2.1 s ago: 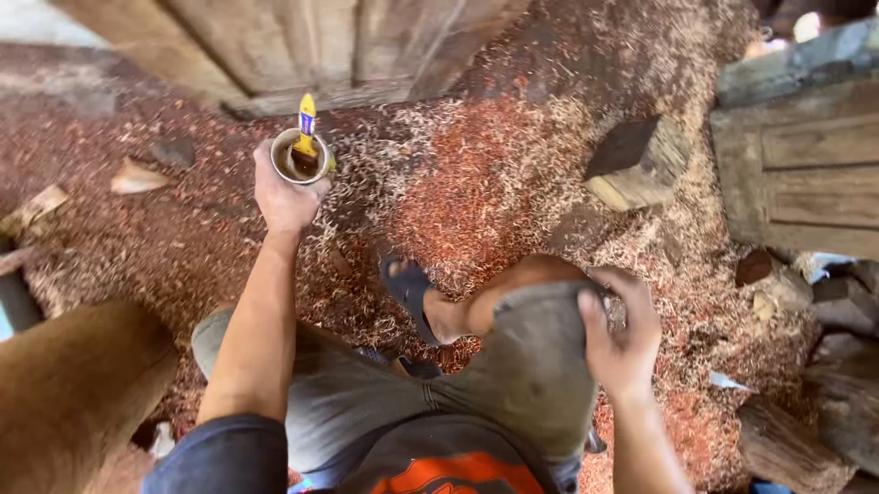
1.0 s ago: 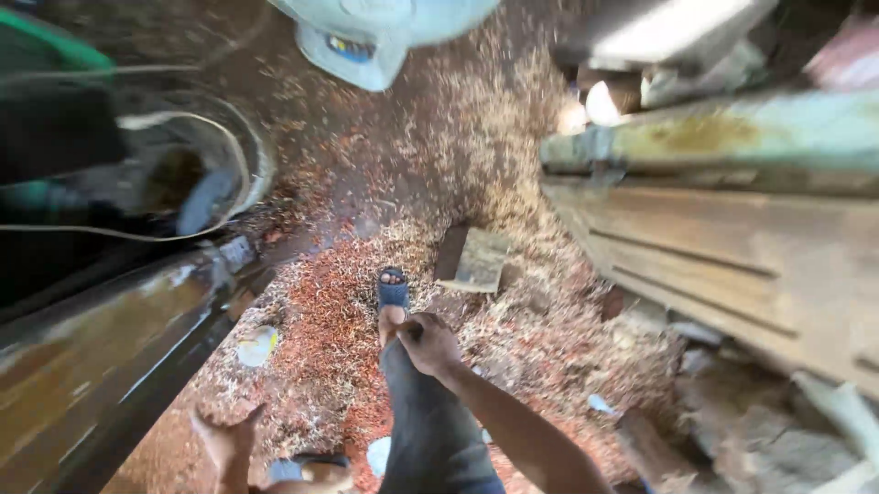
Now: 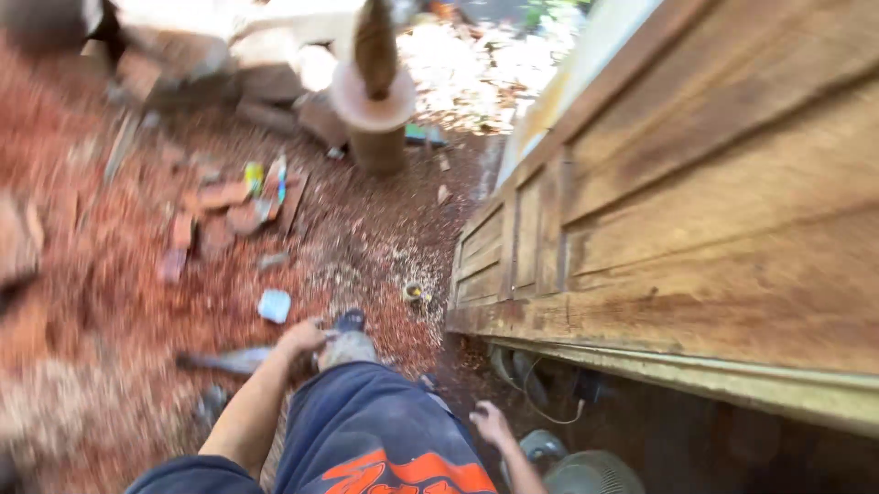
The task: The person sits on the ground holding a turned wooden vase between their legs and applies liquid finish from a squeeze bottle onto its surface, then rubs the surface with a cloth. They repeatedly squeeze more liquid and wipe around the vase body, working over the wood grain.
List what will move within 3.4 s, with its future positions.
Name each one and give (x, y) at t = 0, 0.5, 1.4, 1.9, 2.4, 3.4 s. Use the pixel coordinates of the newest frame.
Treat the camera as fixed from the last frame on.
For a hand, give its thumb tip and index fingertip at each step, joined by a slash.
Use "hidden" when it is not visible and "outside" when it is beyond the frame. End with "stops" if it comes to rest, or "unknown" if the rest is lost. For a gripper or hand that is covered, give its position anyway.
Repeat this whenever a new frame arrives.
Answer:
turned wooden vase: (242, 361) (242, 361) (242, 361) (31, 364) (20, 342) (75, 365)
left hand: (332, 334)/(327, 325) outside outside unknown
right hand: (469, 410)/(477, 398) (369, 346)/(366, 335) (86, 357)/(90, 348) (85, 330)/(91, 343) (65, 315)/(50, 329) (66, 361)/(71, 377)

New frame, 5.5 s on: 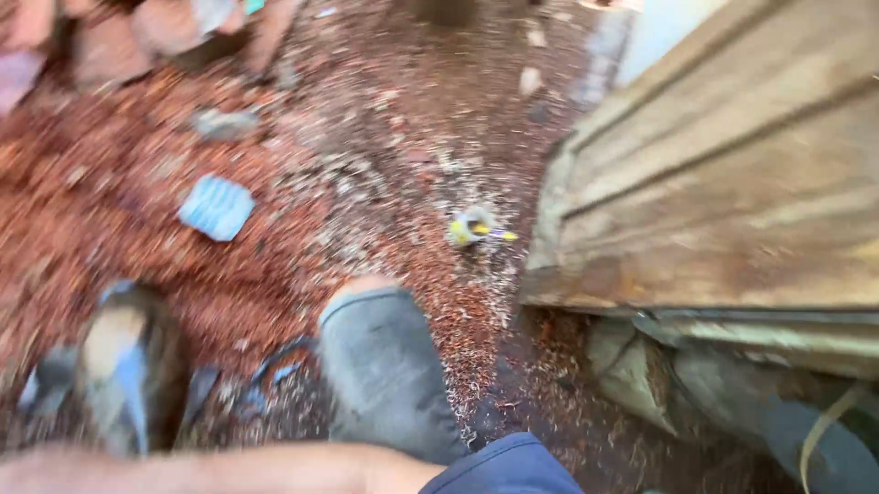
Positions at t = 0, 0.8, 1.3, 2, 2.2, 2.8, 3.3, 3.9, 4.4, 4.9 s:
turned wooden vase: (132, 373) (90, 358) (78, 371) (69, 391) (57, 407) (117, 408) (100, 410) (108, 408) (102, 406) (111, 395)
pale blue-gray sanding sheet: (48, 381) (48, 381) (48, 381) (73, 274) (51, 314) (77, 359) (76, 458) outside (162, 490) (187, 472)
left hand: (133, 463)/(158, 451) (170, 471)/(171, 458) outside/(166, 477) outside outside outside outside outside outside outside
right hand: outside (145, 332)/(154, 346) (15, 370)/(23, 369) (75, 280)/(44, 292) (42, 330)/(22, 313) (72, 390)/(44, 369) outside outside outside outside

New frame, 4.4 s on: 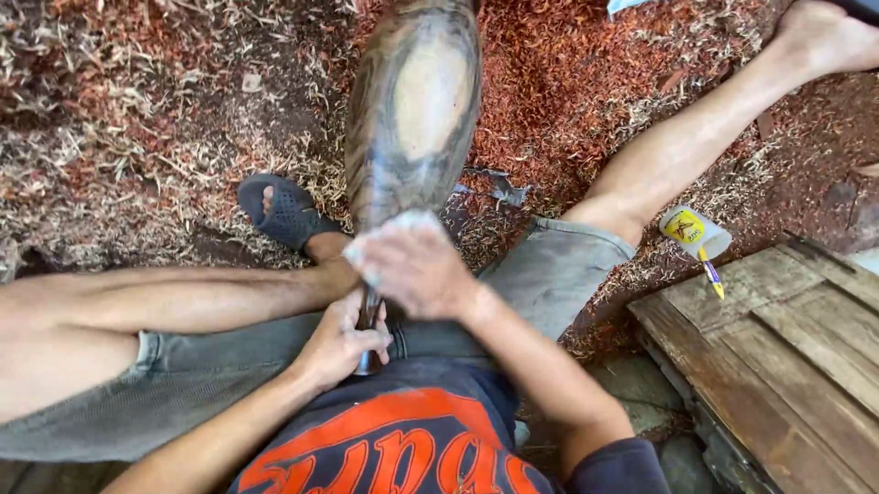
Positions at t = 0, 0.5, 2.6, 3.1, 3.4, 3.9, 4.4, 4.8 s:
turned wooden vase: (412, 130) (420, 125) hidden hidden hidden (396, 122) (402, 124) (429, 117)
pale blue-gray sanding sheet: (394, 239) (412, 237) (419, 76) (432, 56) (385, 217) (364, 209) outside (415, 27)
right hand: (374, 276)/(359, 247) (408, 275)/(385, 257) (424, 74)/(409, 43) (434, 55)/(425, 50) (383, 263)/(366, 230) (363, 266)/(335, 237) (405, 47)/outside (396, 293)/(394, 272)

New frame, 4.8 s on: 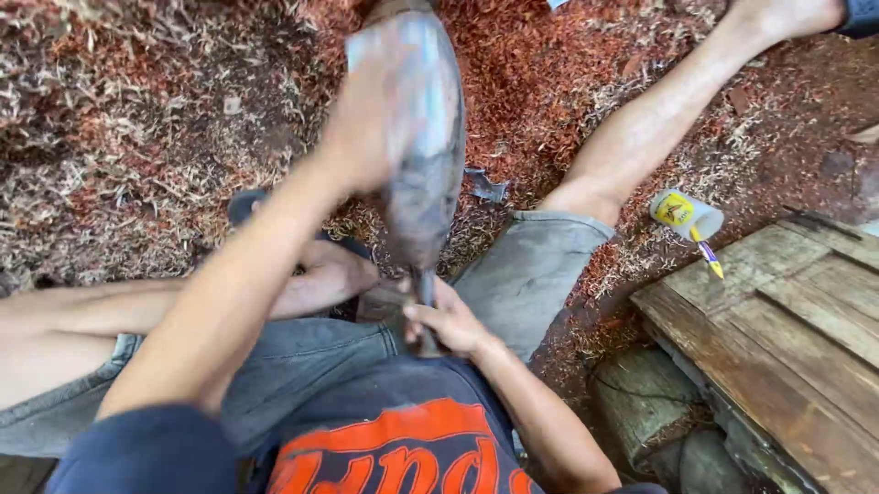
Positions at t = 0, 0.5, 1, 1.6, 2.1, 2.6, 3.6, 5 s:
turned wooden vase: (419, 144) (431, 150) (420, 161) (413, 153) (414, 157) (423, 163) (412, 152) (406, 148)
pale blue-gray sanding sheet: (396, 75) (429, 163) (449, 211) (435, 220) (414, 149) (412, 84) (421, 127) (435, 235)
left hand: (420, 123)/(428, 68) (446, 207)/(459, 166) (453, 247)/(467, 210) (442, 260)/(458, 219) (440, 195)/(436, 151) (447, 115)/(448, 89) (434, 170)/(426, 138) (453, 254)/(462, 238)
right hand: (406, 310)/(402, 290) (438, 321)/(429, 300) (432, 318)/(432, 294) (454, 320)/(451, 291) (444, 306)/(440, 269) (444, 303)/(441, 275) (441, 304)/(438, 280) (439, 303)/(440, 301)

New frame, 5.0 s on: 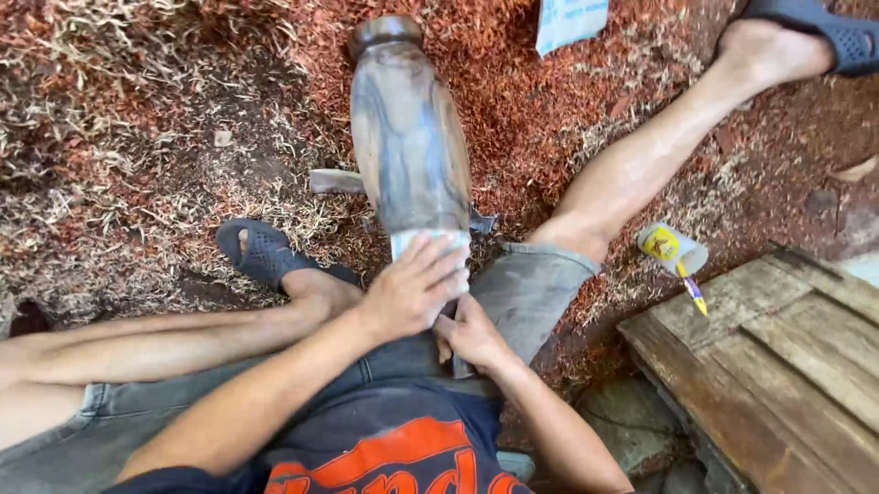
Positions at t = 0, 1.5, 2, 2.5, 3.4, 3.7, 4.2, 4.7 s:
turned wooden vase: (409, 158) (433, 161) (422, 164) (412, 166) (407, 140) (414, 162) (418, 155) (423, 135)
pale blue-gray sanding sheet: (429, 250) (409, 117) (403, 74) (422, 75) (447, 152) (412, 61) (414, 51) (418, 117)
left hand: (445, 271)/(455, 255) (434, 162)/(450, 132) (431, 119)/(435, 88) (459, 112)/(457, 93) (453, 186)/(462, 152) (445, 137)/(442, 104) (446, 95)/(453, 60) (437, 163)/(439, 125)
right hand: (431, 317)/(432, 314) (417, 306)/(416, 285) (406, 305)/(404, 281) (402, 306)/(405, 289) (400, 300)/(402, 280) (406, 300)/(409, 282) (405, 293)/(412, 270) (412, 289)/(418, 268)

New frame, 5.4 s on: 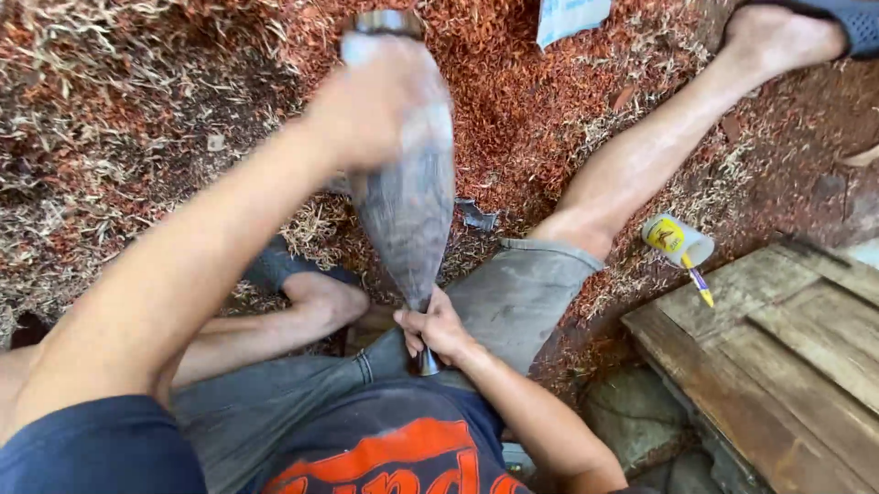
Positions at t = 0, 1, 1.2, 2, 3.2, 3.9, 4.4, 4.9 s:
turned wooden vase: (402, 167) (412, 156) (408, 148) (388, 143) (393, 169) (380, 128) stops
pale blue-gray sanding sheet: (389, 69) (390, 106) (426, 234) (408, 251) (384, 48) (631, 156) (452, 222) (431, 213)
left hand: (429, 139)/(433, 101) (427, 160)/(441, 133) (424, 263)/(445, 235) (401, 282)/(430, 270) (403, 77)/(413, 60) (212, 84)/(203, 79) unknown
right hand: (397, 315)/(404, 297) (392, 305)/(396, 281) (392, 300)/(401, 286) (387, 307)/(390, 293) (474, 251)/(502, 216) (567, 176)/(565, 149) (445, 236)/(465, 197) (423, 218)/(443, 175)

